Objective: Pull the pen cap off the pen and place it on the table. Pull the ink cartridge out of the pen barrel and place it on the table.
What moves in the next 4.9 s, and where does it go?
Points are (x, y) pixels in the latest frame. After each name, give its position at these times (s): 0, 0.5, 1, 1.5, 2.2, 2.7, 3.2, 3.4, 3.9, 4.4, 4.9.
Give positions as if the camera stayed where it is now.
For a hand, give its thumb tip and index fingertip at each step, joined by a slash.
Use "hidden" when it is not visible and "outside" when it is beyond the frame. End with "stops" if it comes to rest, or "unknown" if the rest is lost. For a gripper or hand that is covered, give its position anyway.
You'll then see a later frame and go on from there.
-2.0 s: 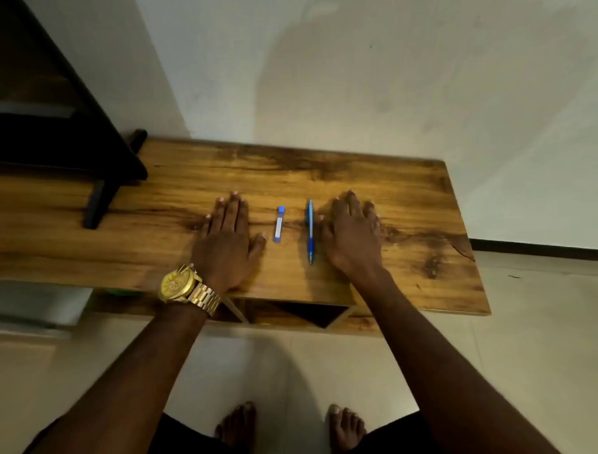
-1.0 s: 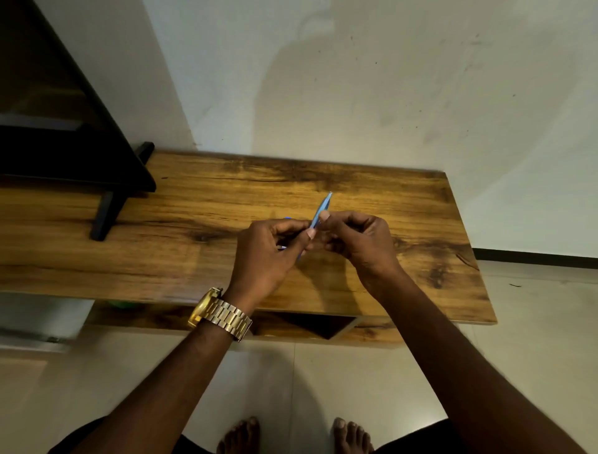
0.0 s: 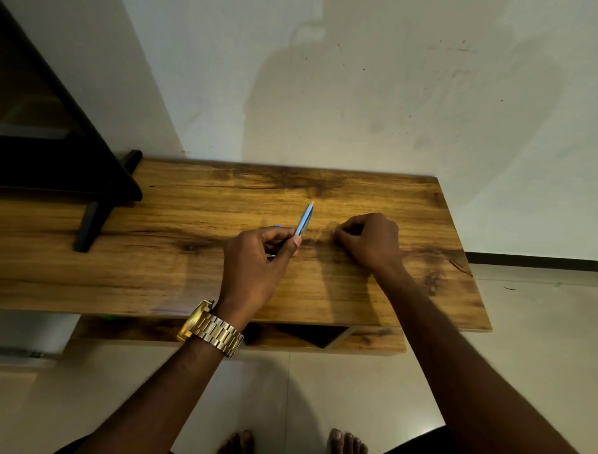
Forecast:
blue mechanical pencil: (295, 237) (300, 239) (306, 243) (301, 239) (314, 248) (309, 265) (312, 261) (298, 256) stops
translucent lead case with white label: (277, 241) (277, 241) (277, 241) (277, 241) (277, 241) (277, 241) (275, 242) (274, 243) (272, 245) (258, 243) (294, 249)
small blue lead case cap: (278, 226) (278, 226) (278, 226) (278, 226) (278, 226) (278, 226) (278, 226) (278, 226) (280, 235) (265, 225) (307, 232)
tiny white pencil eraser: (312, 203) (318, 205) (328, 211) hidden hidden hidden (344, 233) stops
left hand: (297, 237)/(296, 231) (302, 240)/(302, 232) (307, 244)/(307, 231) (303, 239)/(302, 230) (313, 252)/(314, 241) (313, 257)/(307, 255) (319, 252)/(305, 250) (290, 232)/(277, 228) (272, 246)/(266, 244) (259, 248)/(255, 243) (292, 257)/(290, 247)
right hand: (334, 230)/(337, 230) (334, 203)/(327, 209) (331, 214)/(328, 214) (345, 231)/(348, 232) (388, 203)/(332, 195) (365, 194)/(341, 204) (425, 200)/(394, 205) (435, 197)/(400, 202) (449, 196)/(410, 201) (366, 233)/(353, 241) (314, 230)/(309, 233)

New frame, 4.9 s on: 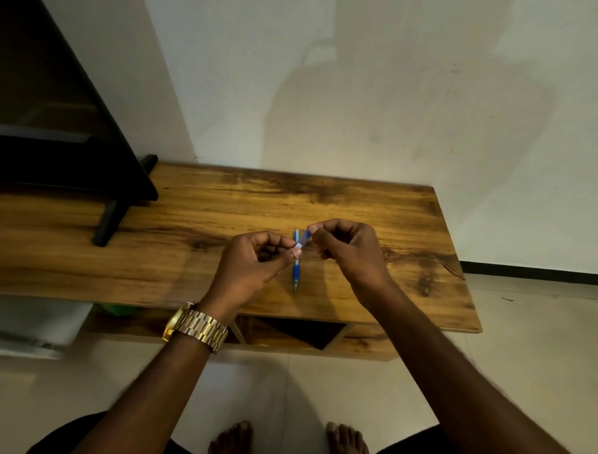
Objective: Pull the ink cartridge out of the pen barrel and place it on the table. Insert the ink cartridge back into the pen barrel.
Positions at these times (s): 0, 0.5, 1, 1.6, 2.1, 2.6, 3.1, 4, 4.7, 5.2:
translucent lead case with white label: (297, 247) (291, 242) (279, 234) (344, 265) (356, 267) (355, 268) (262, 248) (263, 244) stops
small blue lead case cap: (309, 232) (338, 220) (338, 258) hidden hidden hidden (340, 258) stops
thin pencil lead: hidden hidden hidden hidden hidden (364, 253) (370, 249) (351, 254) (347, 256) (317, 230)
left hand: (295, 254)/(293, 246) (290, 249)/(288, 243) (281, 239)/(277, 234) (342, 262)/(339, 261) (349, 258)/(343, 267) (346, 266)/(339, 272) (267, 249)/(257, 249) (343, 259)/(337, 252) (339, 264)/(333, 263) (308, 239)/(305, 241)
right hand: (316, 231)/(311, 234) (344, 216)/(338, 224) (344, 251)/(346, 251) (394, 219)/(332, 200) (388, 229)/(334, 210) (410, 223)/(356, 204) (417, 215)/(361, 201) (409, 217)/(349, 201) (395, 208)/(334, 201) (336, 224)/(331, 230)

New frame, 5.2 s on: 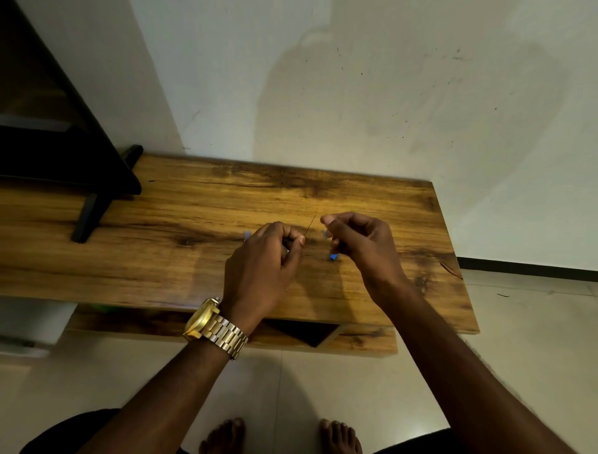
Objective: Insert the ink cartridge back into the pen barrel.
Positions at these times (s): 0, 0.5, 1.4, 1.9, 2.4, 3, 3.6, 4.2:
right hand: (328, 221)/(324, 227) (318, 232)/(316, 236) (365, 198)/(362, 201) (363, 197)/(359, 201) (360, 201)/(353, 204) (359, 201)/(354, 204) (344, 211)/(340, 208) (362, 220)/(360, 215)

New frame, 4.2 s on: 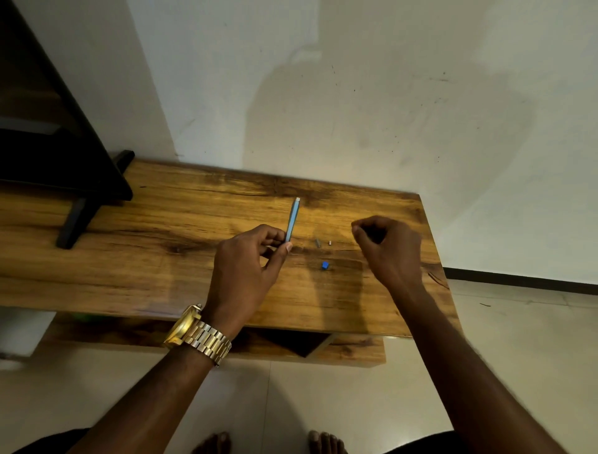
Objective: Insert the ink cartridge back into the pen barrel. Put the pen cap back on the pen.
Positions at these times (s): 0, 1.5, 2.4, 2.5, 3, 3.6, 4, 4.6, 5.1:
blue mechanical pencil: (288, 239) (301, 254) (297, 250) (292, 244) (288, 242) (301, 248) (305, 250) (300, 254) (301, 257)
small translucent pencil cap: (318, 243) (318, 243) (318, 243) (318, 243) (323, 235) (331, 223) (337, 214) (335, 227) (329, 230)
tiny white pencil eraser: (330, 242) (329, 219) (320, 213) (309, 202) (308, 202) (328, 214) (331, 215) hidden hidden
left hand: (288, 244)/(286, 236) (298, 255)/(298, 247) (294, 253)/(294, 244) (291, 248)/(290, 240) (287, 247)/(285, 238) (299, 251)/(300, 242) (300, 254)/(302, 244) (298, 256)/(299, 245) (298, 258)/(298, 251)
right hand: (354, 230)/(353, 225) (334, 222)/(327, 220) (333, 216)/(327, 211) (343, 213)/(339, 210) (321, 246)/(318, 237) (346, 214)/(342, 207) (343, 216)/(337, 209) (342, 226)/(336, 224) (333, 228)/(328, 229)

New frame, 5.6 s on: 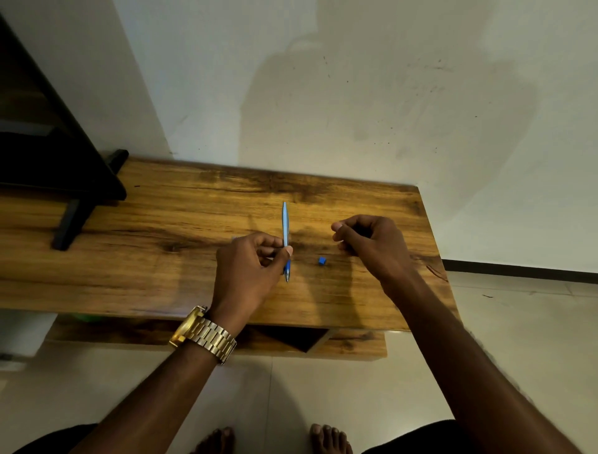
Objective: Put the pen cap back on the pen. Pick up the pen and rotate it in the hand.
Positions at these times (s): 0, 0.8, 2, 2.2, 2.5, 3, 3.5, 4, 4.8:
blue mechanical pencil: (286, 242) (305, 256) stops
translucent lead case with white label: hidden hidden (246, 246) (266, 233) (293, 241) (295, 247) (286, 239) (271, 244) (270, 248)
small blue lead case cap: (321, 261) (321, 261) hidden hidden (314, 223) (311, 235) (296, 225) (272, 233) (273, 232)
small translucent pencil cap: (285, 204) (304, 226) stops
left hand: (289, 250)/(282, 243) (269, 240)/(261, 240) (250, 251)/(242, 247) (267, 243)/(264, 239) (288, 250)/(287, 244) (289, 256)/(287, 249) (283, 250)/(278, 245) (276, 250)/(266, 247) (264, 262)/(230, 217)
right hand: (339, 224)/(336, 230) (345, 239)/(346, 239) (328, 252)/(328, 248) (337, 226)/(340, 223) (319, 228)/(317, 221) (317, 241)/(315, 235) (324, 225)/(320, 225) (323, 232)/(323, 233) (299, 247)/(311, 232)

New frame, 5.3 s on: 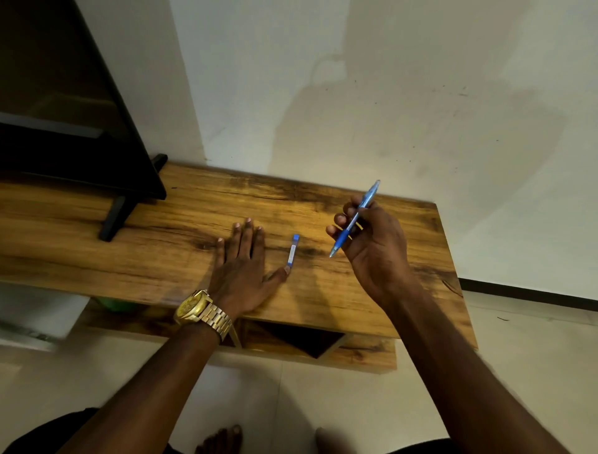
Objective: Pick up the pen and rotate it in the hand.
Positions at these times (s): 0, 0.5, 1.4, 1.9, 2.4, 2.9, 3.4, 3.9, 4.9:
blue mechanical pencil: (355, 218) (380, 238) (371, 245) (383, 239) (378, 239) (376, 237) stops
small translucent pencil cap: (377, 183) (411, 213) (408, 221) (422, 217) (415, 215) (412, 211) (410, 211) (410, 212) hidden
right hand: (355, 208)/(348, 201) (404, 200)/(390, 239) (400, 207)/(388, 245) (411, 202)/(401, 239) (405, 200)/(393, 237) (408, 196)/(390, 237) (410, 195)/(389, 238) (415, 196)/(389, 239) (395, 198)/(388, 238)

